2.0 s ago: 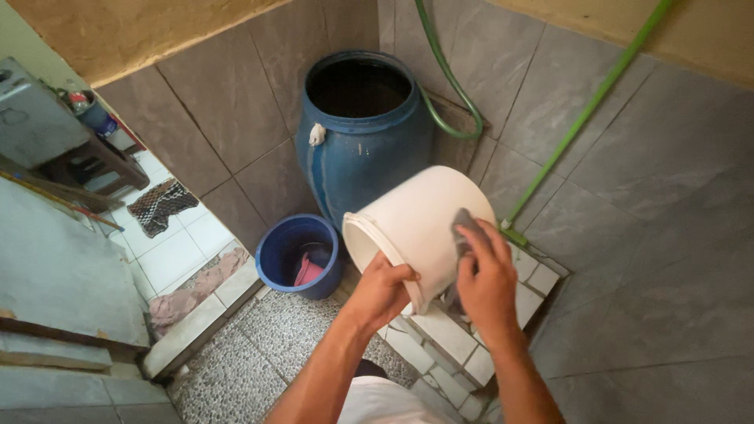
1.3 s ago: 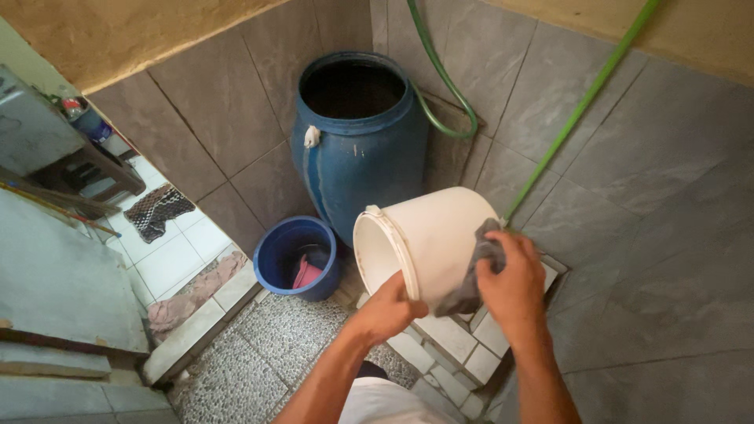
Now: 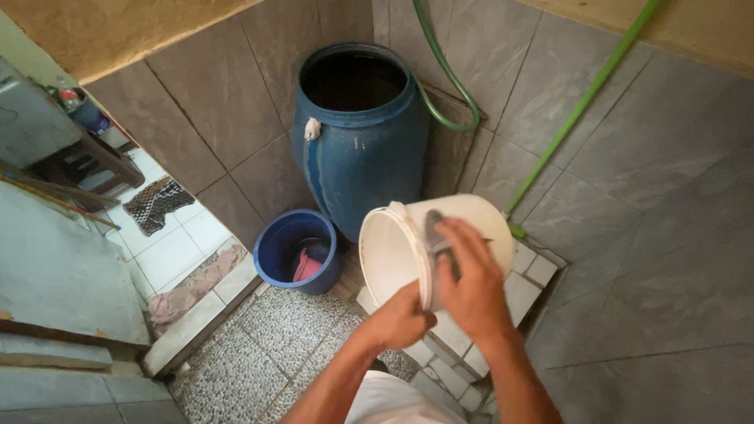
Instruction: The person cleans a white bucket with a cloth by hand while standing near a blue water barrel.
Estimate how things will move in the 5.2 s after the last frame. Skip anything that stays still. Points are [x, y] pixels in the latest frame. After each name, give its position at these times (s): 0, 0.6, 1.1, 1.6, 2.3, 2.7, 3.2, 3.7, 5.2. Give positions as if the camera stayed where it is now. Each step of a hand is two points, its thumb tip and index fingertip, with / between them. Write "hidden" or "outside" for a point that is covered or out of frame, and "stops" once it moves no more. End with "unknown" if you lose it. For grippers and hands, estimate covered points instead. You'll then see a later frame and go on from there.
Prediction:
white plastic bucket: [434, 250] [436, 256] [423, 272] [418, 262] [424, 253] [404, 251] [434, 274] [426, 269] [454, 288]
gray cleaning cloth: [439, 238] [426, 243] [503, 249] [499, 243] [485, 233] [470, 247] [494, 243] [536, 245] [429, 306]
left hand: [431, 320]/[447, 285] [430, 319]/[441, 276] [429, 311]/[421, 239] [407, 250]/[417, 237] [422, 292]/[426, 261] [435, 312]/[445, 282] [388, 240]/[356, 200] [384, 248]/[386, 224] [434, 270]/[433, 249]
right hand: [445, 257]/[441, 225] [434, 268]/[425, 237] [505, 250]/[506, 227] [499, 246]/[518, 225] [493, 245]/[496, 221] [444, 257]/[474, 227] [478, 254]/[491, 227] [536, 235]/[549, 224] [419, 275]/[406, 272]

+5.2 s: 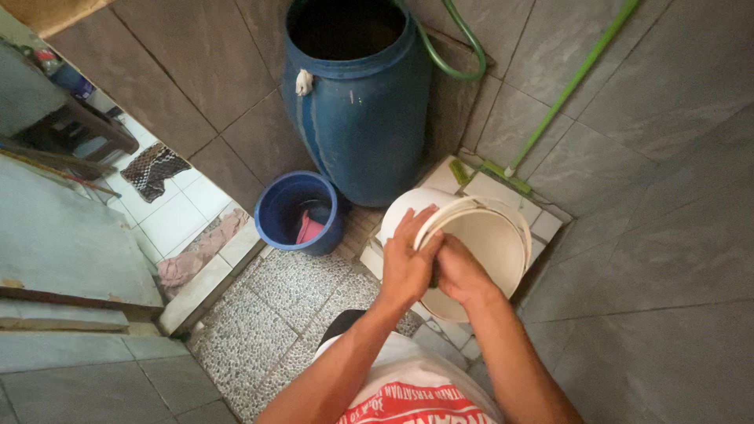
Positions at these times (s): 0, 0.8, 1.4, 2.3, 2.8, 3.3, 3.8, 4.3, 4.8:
white plastic bucket: [459, 252] [492, 250] [502, 255] [501, 258] [485, 255] [503, 257] [520, 248] [504, 249] [473, 247]
gray cleaning cloth: [434, 271] [461, 245] [461, 246] [485, 234] [472, 231] [457, 244] [479, 234] [501, 223] [495, 220]
left hand: [438, 234]/[437, 212] [452, 241]/[452, 215] [438, 267]/[459, 215] [436, 281]/[446, 222] [425, 274]/[434, 217] [440, 278]/[450, 218] [450, 279]/[461, 217] [445, 278]/[451, 215] [432, 278]/[424, 218]
right hand: [423, 240]/[409, 237] [475, 221]/[458, 215] [473, 219]/[466, 210] [507, 209]/[498, 199] [484, 223]/[481, 210] [465, 222]/[461, 209] [482, 211]/[476, 200] [513, 205]/[505, 195] [551, 202]/[508, 189]

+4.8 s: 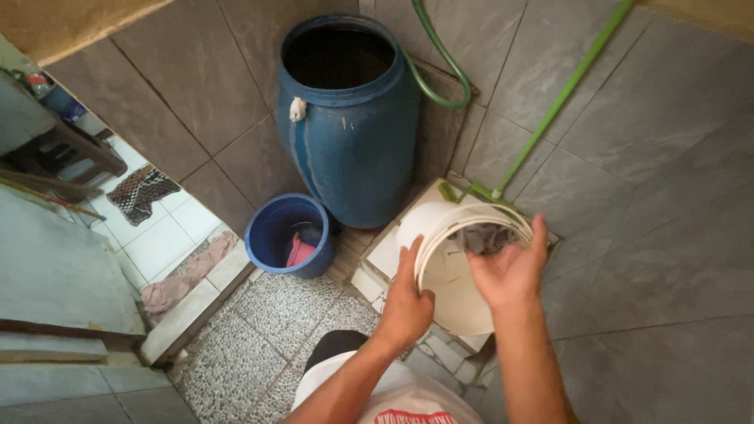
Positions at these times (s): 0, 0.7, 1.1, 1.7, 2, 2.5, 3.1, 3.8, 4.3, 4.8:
white plastic bucket: [464, 265] [451, 222] [487, 273] [472, 271] [450, 264] [452, 227] [470, 261] [463, 269] [465, 230] [476, 260]
gray cleaning cloth: [484, 238] [449, 271] [442, 274] [432, 278] [471, 237] [459, 269] [433, 265] [459, 244] [464, 265] hidden
left hand: [424, 295]/[417, 237] [429, 288]/[435, 215] [430, 302]/[457, 239] [424, 296]/[439, 233] [410, 291]/[419, 230] [433, 289]/[441, 228] [428, 278]/[448, 221] [419, 287]/[442, 227] [430, 289]/[454, 230] [429, 289]/[460, 226]
right hand: [536, 221]/[496, 208] [462, 239]/[453, 226] [455, 233]/[445, 224] [430, 243]/[423, 235] [505, 221]/[484, 212] [477, 228]/[466, 222] [437, 246]/[422, 242] [473, 226]/[462, 220] [486, 227]/[471, 218] [471, 237]/[450, 213]

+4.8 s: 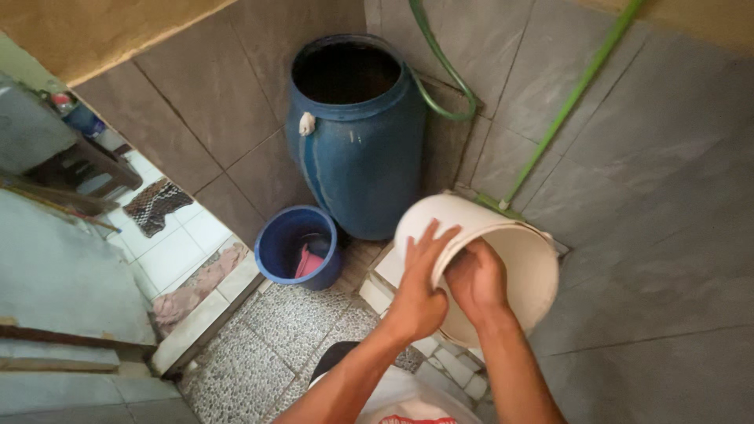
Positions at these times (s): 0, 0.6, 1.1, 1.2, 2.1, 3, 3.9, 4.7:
white plastic bucket: [477, 267] [490, 286] [476, 284] [480, 287] [451, 258] [497, 296] [445, 279] [463, 278]
gray cleaning cloth: hidden hidden [460, 255] [460, 258] [459, 285] hidden [466, 247] hidden
left hand: [432, 297]/[461, 234] [443, 316]/[473, 250] [429, 304]/[448, 238] [434, 309]/[458, 242] [434, 303]/[459, 232] [449, 333]/[487, 269] [412, 303]/[429, 237] [430, 310]/[453, 239]
right hand: [472, 245]/[451, 221] [471, 240]/[469, 229] [477, 237]/[472, 223] [463, 238]/[459, 228] [468, 243]/[456, 236] [445, 246]/[439, 240] [507, 230]/[478, 222] [473, 231]/[456, 226]

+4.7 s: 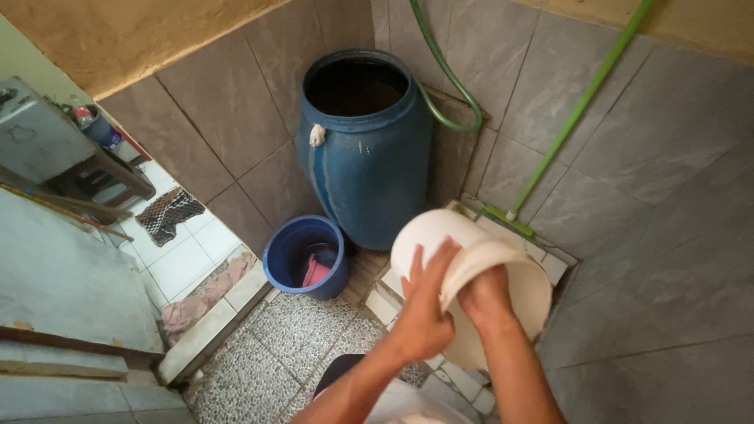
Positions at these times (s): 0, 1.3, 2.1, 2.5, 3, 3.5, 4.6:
white plastic bucket: [470, 286] [488, 283] [467, 275] [488, 262] [449, 267] [475, 293] [476, 294]
left hand: [437, 317]/[460, 248] [458, 324]/[481, 261] [428, 313]/[453, 250] [427, 306]/[438, 243] [437, 315]/[458, 239] [438, 324]/[472, 265] [448, 325]/[485, 268]
right hand: [479, 241]/[463, 236] [447, 250]/[442, 244] [491, 241]/[482, 229] [515, 257]/[501, 217] [460, 268]/[449, 252] [440, 259]/[435, 245] [437, 256]/[430, 246]

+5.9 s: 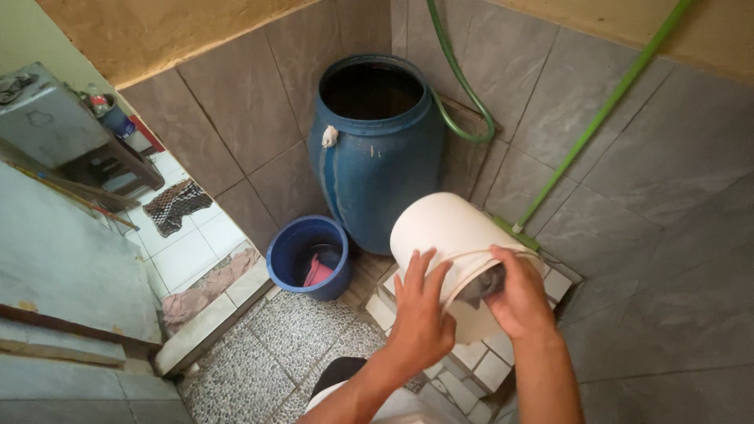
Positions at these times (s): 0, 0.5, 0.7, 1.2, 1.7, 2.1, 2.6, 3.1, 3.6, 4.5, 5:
white plastic bucket: [463, 261] [484, 296] [487, 297] [500, 308] [499, 310] [477, 307] [472, 268] [490, 295] [494, 305] [475, 303] [474, 292]
gray cleaning cloth: [483, 285] hidden hidden hidden hidden [492, 265] [477, 304] hidden hidden [473, 277] [475, 273]
left hand: [443, 319]/[452, 262] [446, 319]/[477, 256] [451, 308]/[486, 261] [466, 323]/[507, 282] [457, 320]/[496, 273] [431, 312]/[451, 260] [450, 318]/[475, 253] [465, 327]/[507, 279] [459, 333]/[507, 283] [441, 319]/[474, 259] [441, 314]/[476, 256]
right hand: [502, 248]/[490, 243] [471, 255]/[463, 237] [452, 265]/[443, 251] [453, 264]/[444, 254] [453, 262]/[445, 255] [537, 253]/[508, 243] [492, 258]/[477, 251] [463, 263]/[452, 252] [449, 263]/[443, 254] [485, 255]/[474, 244] [489, 249]/[477, 237]

